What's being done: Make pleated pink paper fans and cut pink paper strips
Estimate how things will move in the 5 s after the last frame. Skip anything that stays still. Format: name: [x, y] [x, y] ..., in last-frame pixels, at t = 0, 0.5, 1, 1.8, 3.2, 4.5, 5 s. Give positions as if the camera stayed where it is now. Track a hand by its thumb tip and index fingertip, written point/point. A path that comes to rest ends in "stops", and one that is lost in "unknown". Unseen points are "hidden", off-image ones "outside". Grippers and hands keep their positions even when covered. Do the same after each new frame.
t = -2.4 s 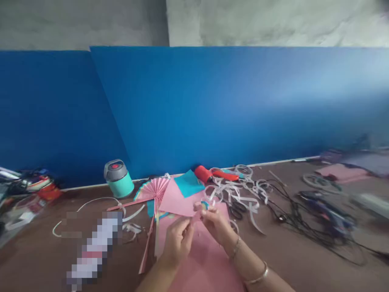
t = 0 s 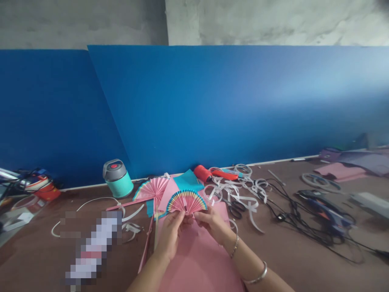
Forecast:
pleated pink paper fan with blue and yellow edge: [187, 203] [193, 212] [199, 208] [202, 212] [194, 218] [193, 228] [190, 231]
left hand: [185, 210]/[190, 213] [191, 220]/[197, 229] [195, 220]/[197, 220] [192, 221]/[195, 222] [188, 216]/[190, 216] [187, 218]/[190, 220] [190, 220]/[189, 225]
right hand: [193, 214]/[195, 213] [194, 222]/[193, 226] [195, 219]/[191, 209] [194, 220]/[191, 212] [194, 212]/[193, 207] [189, 216]/[191, 214] [190, 222]/[191, 222]

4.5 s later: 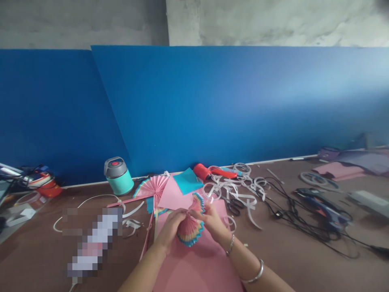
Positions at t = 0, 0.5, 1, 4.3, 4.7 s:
pleated pink paper fan with blue and yellow edge: [192, 223] [189, 226] [181, 221] [166, 209] [170, 205]
left hand: [187, 214]/[189, 216] [189, 216]/[188, 221] [183, 206]/[186, 217] [168, 191]/[175, 190] [180, 198]/[179, 198]
right hand: [189, 212]/[191, 210] [189, 218]/[190, 218] [204, 179]/[207, 174] [188, 195]/[189, 199] [200, 190]/[201, 193]

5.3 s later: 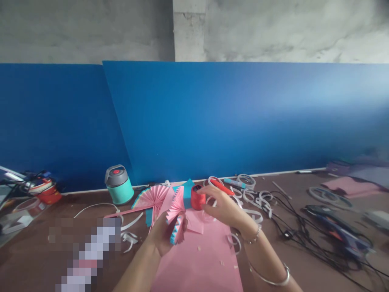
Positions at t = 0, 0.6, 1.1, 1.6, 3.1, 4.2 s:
pleated pink paper fan with blue and yellow edge: [177, 214] [185, 221] [183, 217] hidden [182, 215] [190, 213]
left hand: [181, 212]/[180, 210] [188, 222]/[189, 220] [185, 214]/[184, 216] unknown
right hand: [207, 206]/[197, 197] [188, 208]/[190, 213] [187, 207]/[190, 211] [191, 216]/[186, 217] [202, 224]/[201, 232] [195, 208]/[196, 212]

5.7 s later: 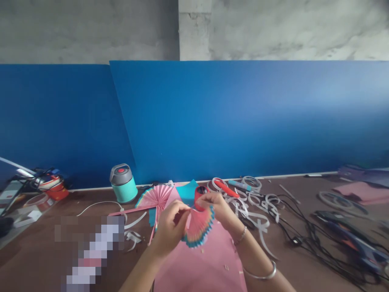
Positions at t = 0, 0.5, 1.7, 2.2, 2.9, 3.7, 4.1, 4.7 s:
pleated pink paper fan with blue and yellow edge: [198, 225] [181, 201] [176, 201] [185, 217] [180, 201] [195, 229] [200, 242] [200, 232]
left hand: [187, 210]/[190, 215] [171, 203]/[171, 207] [172, 201]/[171, 206] [174, 208]/[177, 214] [171, 201]/[171, 205] [184, 215]/[188, 218] [190, 220]/[196, 224] [188, 215]/[193, 219]
right hand: [198, 202]/[199, 208] [178, 211]/[182, 221] [186, 216]/[186, 222] [194, 207]/[192, 215] [184, 220]/[183, 228] [203, 197]/[201, 203] stops

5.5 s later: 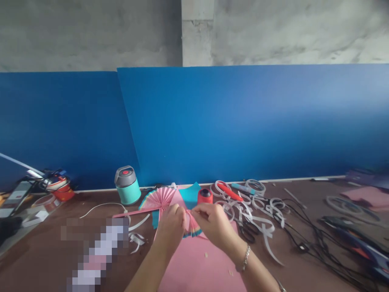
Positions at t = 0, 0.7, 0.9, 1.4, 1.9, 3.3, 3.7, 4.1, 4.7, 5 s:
pleated pink paper fan with blue and yellow edge: [191, 223] [186, 207] [186, 209] [206, 245] [186, 208] [202, 237] [202, 241] [202, 239] [184, 208] [187, 220]
left hand: [181, 213]/[184, 220] [176, 205]/[177, 209] [173, 209]/[176, 215] [196, 221]/[200, 226] [173, 210]/[175, 215] [191, 225]/[194, 233] [191, 231]/[194, 237] [194, 224]/[195, 234] [171, 209]/[173, 215] [177, 214]/[180, 221]
right hand: [196, 213]/[198, 225] [192, 226]/[193, 235] [194, 229]/[196, 241] [206, 201]/[206, 208] [190, 231]/[189, 241] [201, 201]/[201, 209] [198, 204]/[200, 214] [200, 203]/[202, 213] [190, 227]/[190, 239] [196, 219]/[196, 228]

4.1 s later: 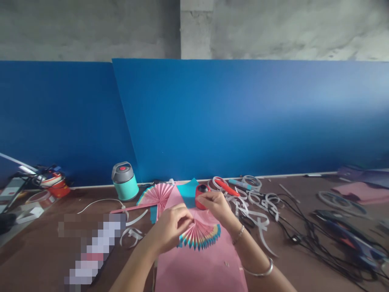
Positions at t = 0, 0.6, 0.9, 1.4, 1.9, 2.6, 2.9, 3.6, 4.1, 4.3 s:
pleated pink paper fan with blue and yellow edge: [199, 233] [182, 203] [185, 214] [198, 223] [202, 233] [181, 202] [182, 206] [192, 222] [178, 203] [179, 213]
left hand: [192, 218]/[193, 228] [169, 204]/[172, 210] [175, 209]/[178, 216] [186, 214]/[190, 216] [195, 215]/[199, 220] [172, 203]/[174, 205] [170, 207]/[175, 213] [188, 209]/[190, 213] [166, 201]/[169, 206] [167, 203]/[170, 211]
right hand: [198, 198]/[200, 207] [188, 222]/[188, 232] [194, 214]/[194, 223] [200, 202]/[200, 208] [201, 198]/[202, 204] [186, 218]/[183, 225] [189, 216]/[187, 222] [201, 197]/[199, 204] [185, 218]/[181, 225] [189, 213]/[186, 221]

